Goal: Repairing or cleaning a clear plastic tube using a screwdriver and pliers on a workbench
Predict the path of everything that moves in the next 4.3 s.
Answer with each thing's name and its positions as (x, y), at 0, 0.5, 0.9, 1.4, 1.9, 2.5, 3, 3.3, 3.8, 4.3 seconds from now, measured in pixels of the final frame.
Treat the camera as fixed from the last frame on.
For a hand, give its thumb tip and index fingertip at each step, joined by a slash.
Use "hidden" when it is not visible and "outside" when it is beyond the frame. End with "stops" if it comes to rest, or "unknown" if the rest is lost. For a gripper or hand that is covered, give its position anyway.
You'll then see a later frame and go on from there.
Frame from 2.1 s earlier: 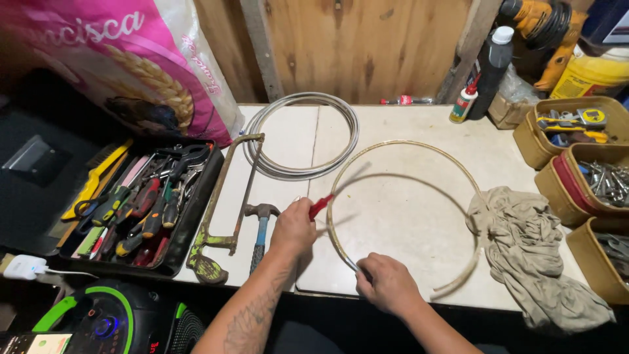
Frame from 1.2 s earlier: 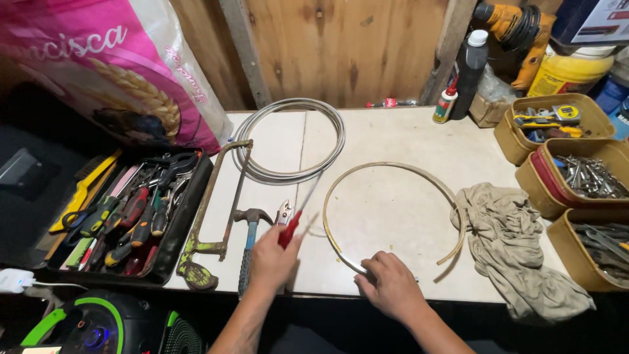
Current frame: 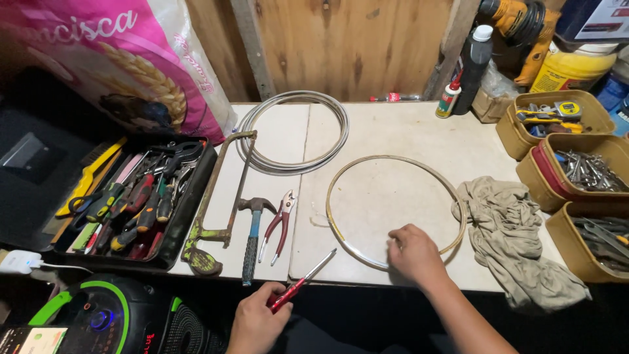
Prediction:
red-handled screwdriver: (302, 281) (324, 293) (300, 265) (310, 221) stops
curved metal tube in clear yellowish plastic sleeve: (391, 156) (392, 155) (387, 150) (371, 149) stops
left hand: (289, 306)/(286, 295) (306, 313)/(307, 299) (293, 297)/(291, 273) (244, 256)/(243, 244) (52, 292)/(61, 292) (55, 300)/(72, 297) (55, 299)/(73, 297) (59, 297)/(74, 298) (61, 295)/(74, 297) (64, 294)/(76, 298)
right hand: (387, 244)/(388, 241) (388, 266)/(391, 264) (389, 257)/(392, 255) (385, 256)/(388, 241) stops

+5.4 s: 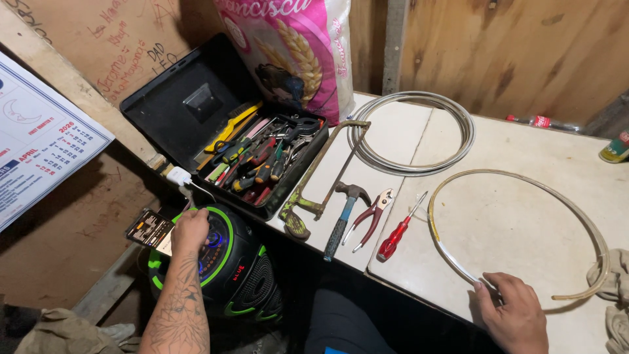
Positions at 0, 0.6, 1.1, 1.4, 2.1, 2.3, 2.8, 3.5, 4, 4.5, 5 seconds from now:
red-handled screwdriver: (403, 225) (403, 225) (403, 225) (403, 225) (403, 225) (403, 225) (407, 221) (407, 258) (421, 264) (428, 277) (430, 276)
curved metal tube in clear yellowish plastic sleeve: (500, 172) (500, 172) (500, 172) (500, 172) (500, 172) (500, 172) (532, 175) (542, 178) (547, 182) stops
left hand: (204, 210)/(208, 217) (205, 210)/(208, 217) (206, 211)/(207, 216) (206, 210)/(210, 217) (207, 210)/(207, 216) (217, 210)/(213, 208) (392, 251)/(400, 230) (390, 282)/(400, 259) (407, 284)/(418, 271) (427, 304)/(430, 284) (427, 319)/(435, 285)
right hand: (478, 286)/(483, 278) (478, 286)/(483, 278) (478, 286)/(483, 277) (479, 286)/(484, 277) (479, 285)/(484, 277) (478, 286)/(484, 277) (477, 287)/(480, 280) (444, 253)/(441, 254) (443, 253)/(441, 254) (444, 255)/(442, 254) (445, 254)/(442, 248)

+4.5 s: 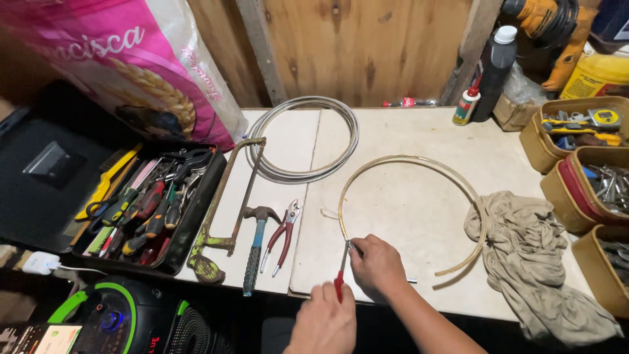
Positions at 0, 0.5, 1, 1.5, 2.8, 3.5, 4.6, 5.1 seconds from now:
red-handled screwdriver: (340, 276) (343, 274) (345, 269) (344, 265) (338, 263) (341, 256) (341, 232) (341, 221)
left hand: (343, 305)/(342, 284) (348, 318)/(349, 282) (347, 297)/(347, 283) (347, 292)/(341, 271) (337, 294)/(337, 272) (340, 284)/(341, 269) (337, 252)/(331, 246) (336, 241)/(332, 242)
right hand: (352, 249)/(351, 247) (353, 248)/(351, 242) (352, 249)/(351, 243) (354, 248)/(352, 240) (354, 247)/(352, 239) (354, 248)/(353, 241) (365, 277)/(368, 274) (362, 273)/(366, 269)

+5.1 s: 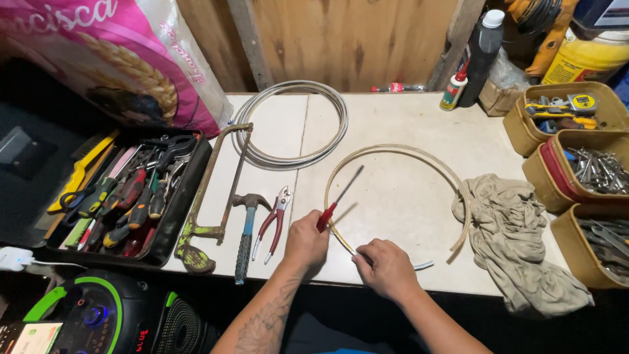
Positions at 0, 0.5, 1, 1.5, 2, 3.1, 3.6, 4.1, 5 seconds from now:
red-handled screwdriver: (333, 206) (323, 197) (321, 222) (312, 259) (314, 259) (319, 257) (319, 259) (325, 259) hidden
left hand: (329, 226)/(325, 228) (322, 221)/(320, 220) (309, 246)/(308, 224) (287, 277)/(305, 261) (290, 278)/(306, 260) (298, 269)/(305, 262) (301, 274)/(304, 271) (310, 275)/(310, 274) (370, 241)/(364, 248)

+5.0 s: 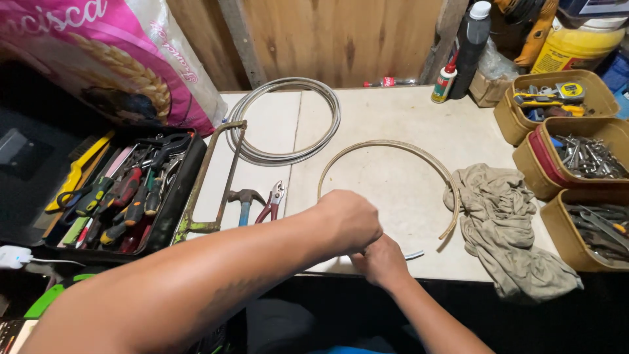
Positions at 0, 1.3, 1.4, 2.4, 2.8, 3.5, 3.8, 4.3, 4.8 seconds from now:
red-handled screwdriver: hidden (295, 256) (284, 249) (294, 239) (299, 232) (304, 226) (304, 228) (301, 220) (308, 237)
curved metal tube in clear yellowish plastic sleeve: (386, 142) (376, 144) (369, 139) (382, 140) (379, 131) (382, 134) stops
left hand: (361, 230)/(355, 237) (286, 274)/(285, 262) (282, 271)/(279, 257) (284, 264)/(285, 243) (290, 250)/(294, 241) (301, 245)/(301, 236) (302, 250)/(301, 239) (294, 232)/(298, 231) (309, 264)/(303, 248)
right hand: (354, 253)/(359, 252) (420, 251)/(418, 244) (396, 253)/(396, 244) (325, 227)/(325, 220) (324, 224)/(327, 225) (324, 223)/(324, 213) (323, 221)/(324, 210) (326, 223)/(325, 210) (328, 227)/(327, 219)

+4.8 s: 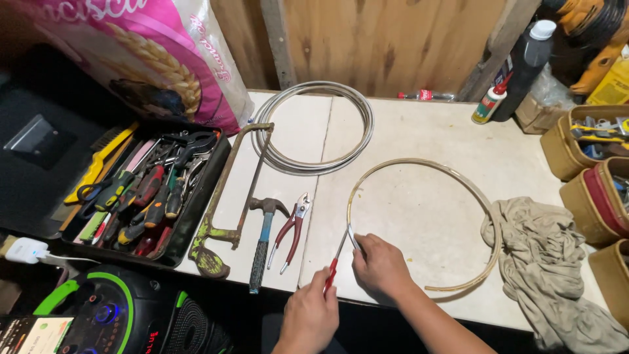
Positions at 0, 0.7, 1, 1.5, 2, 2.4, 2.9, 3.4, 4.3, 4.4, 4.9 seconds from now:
red-handled screwdriver: (335, 261) (334, 269) (330, 259) (329, 260) (330, 263) (319, 265) (330, 250) (322, 264) (330, 253) stops
left hand: (335, 290)/(329, 272) (327, 318)/(334, 277) (320, 298)/(328, 267) (318, 302)/(325, 268) (321, 306)/(327, 271) (311, 303)/(315, 270) (323, 274)/(324, 254) (315, 291)/(316, 269) (321, 279)/(323, 259) stops
right hand: (357, 251)/(355, 241) (357, 252)/(354, 238) (356, 252)/(353, 230) (356, 255)/(347, 231) (356, 256)/(346, 232) (355, 254)/(348, 235) (358, 253)/(350, 225) (354, 254)/(341, 233) (357, 251)/(358, 234) stops

